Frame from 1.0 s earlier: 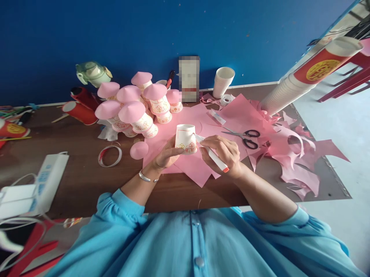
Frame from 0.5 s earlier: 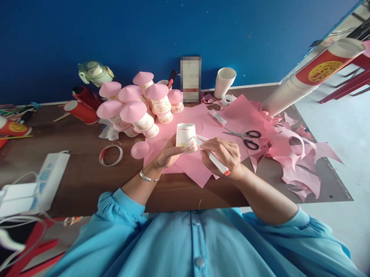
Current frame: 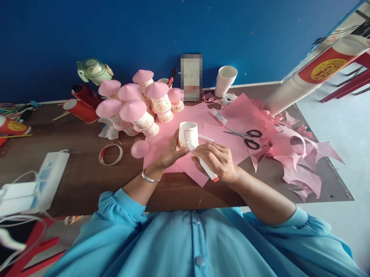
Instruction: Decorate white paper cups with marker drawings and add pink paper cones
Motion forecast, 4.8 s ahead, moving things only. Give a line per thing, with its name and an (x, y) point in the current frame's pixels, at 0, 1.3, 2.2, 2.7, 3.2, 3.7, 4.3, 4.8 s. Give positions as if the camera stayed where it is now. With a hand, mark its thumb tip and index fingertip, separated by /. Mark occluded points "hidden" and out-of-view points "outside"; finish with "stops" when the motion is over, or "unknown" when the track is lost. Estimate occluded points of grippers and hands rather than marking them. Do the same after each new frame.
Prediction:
white marker with red end: (203, 163) (210, 157) (218, 153) (217, 154) (218, 155) (213, 158) (214, 154) (214, 152)
right hand: (194, 155)/(191, 155) (202, 147)/(198, 147) (206, 144)/(203, 145) (205, 145)/(202, 147) (206, 146)/(203, 147) (202, 148)/(200, 148) (205, 143)/(202, 143) (206, 142)/(202, 143)

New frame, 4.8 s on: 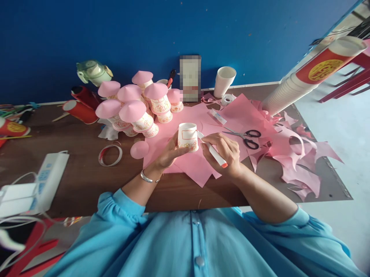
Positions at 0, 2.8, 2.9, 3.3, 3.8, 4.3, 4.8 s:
white marker with red end: (213, 152) (207, 154) (207, 155) (203, 157) (212, 151) (207, 155) (204, 158)
right hand: (205, 143)/(202, 143) (200, 146)/(196, 147) (198, 147)/(196, 148) (195, 149)/(192, 149) (204, 143)/(199, 143) (198, 147)/(195, 147) (196, 150)/(191, 149)

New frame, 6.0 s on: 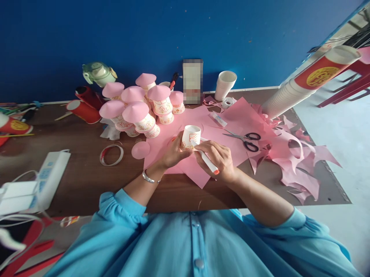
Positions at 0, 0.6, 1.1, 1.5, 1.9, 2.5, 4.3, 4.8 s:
white patterned paper cup: (191, 138) (191, 137) (189, 137) (187, 136) (188, 136) (187, 135) (186, 136) (184, 135)
white marker with red end: (205, 158) (207, 157) (211, 157) (214, 151) (213, 150) (207, 154) (213, 148) (206, 156)
right hand: (197, 150)/(195, 150) (199, 148)/(196, 148) (202, 148)/(198, 147) (205, 143)/(201, 143) (204, 142)/(201, 142) (200, 148)/(195, 146) (204, 145)/(202, 141) (198, 153)/(194, 148)

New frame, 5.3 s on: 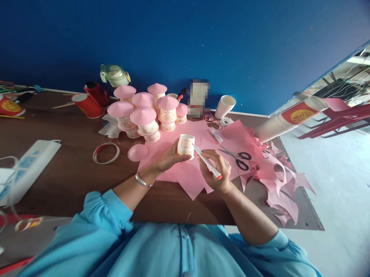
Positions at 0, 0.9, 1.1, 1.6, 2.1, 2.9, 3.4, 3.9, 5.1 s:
white marker with red end: (208, 163) (199, 167) (200, 168) (201, 163) (203, 163) (198, 168) (198, 168) (200, 165) (196, 168)
right hand: (201, 159)/(200, 156) (194, 163)/(191, 158) (195, 164)/(191, 157) (197, 161)/(194, 155) (199, 159)/(195, 156) (196, 166)/(190, 158) (195, 165)/(191, 159) (197, 163)/(193, 158) (195, 166)/(189, 159)

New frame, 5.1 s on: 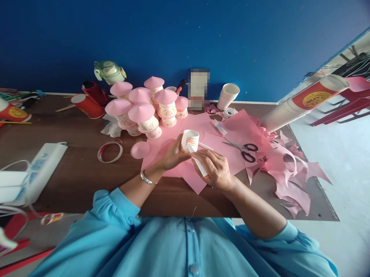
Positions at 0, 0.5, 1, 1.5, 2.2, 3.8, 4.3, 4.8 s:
white marker with red end: (199, 163) (202, 162) (201, 165) (199, 164) (204, 162) stops
right hand: (198, 161)/(190, 154) (198, 159)/(193, 154) (197, 162)/(193, 156) (198, 161)/(191, 155) (200, 159)/(196, 153) (201, 154)/(196, 150) (202, 154)/(197, 149) (202, 158)/(196, 150)

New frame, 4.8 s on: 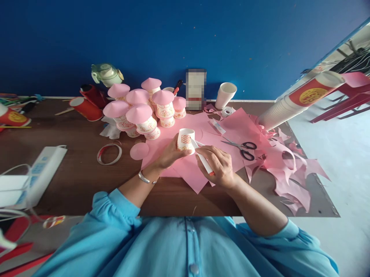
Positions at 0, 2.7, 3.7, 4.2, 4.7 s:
white marker with red end: (202, 158) (211, 151) (211, 138) (204, 140) (208, 137)
right hand: (200, 157)/(194, 150) (207, 151)/(203, 144) (201, 147)/(198, 138) (194, 151)/(194, 140) (199, 147)/(197, 138)

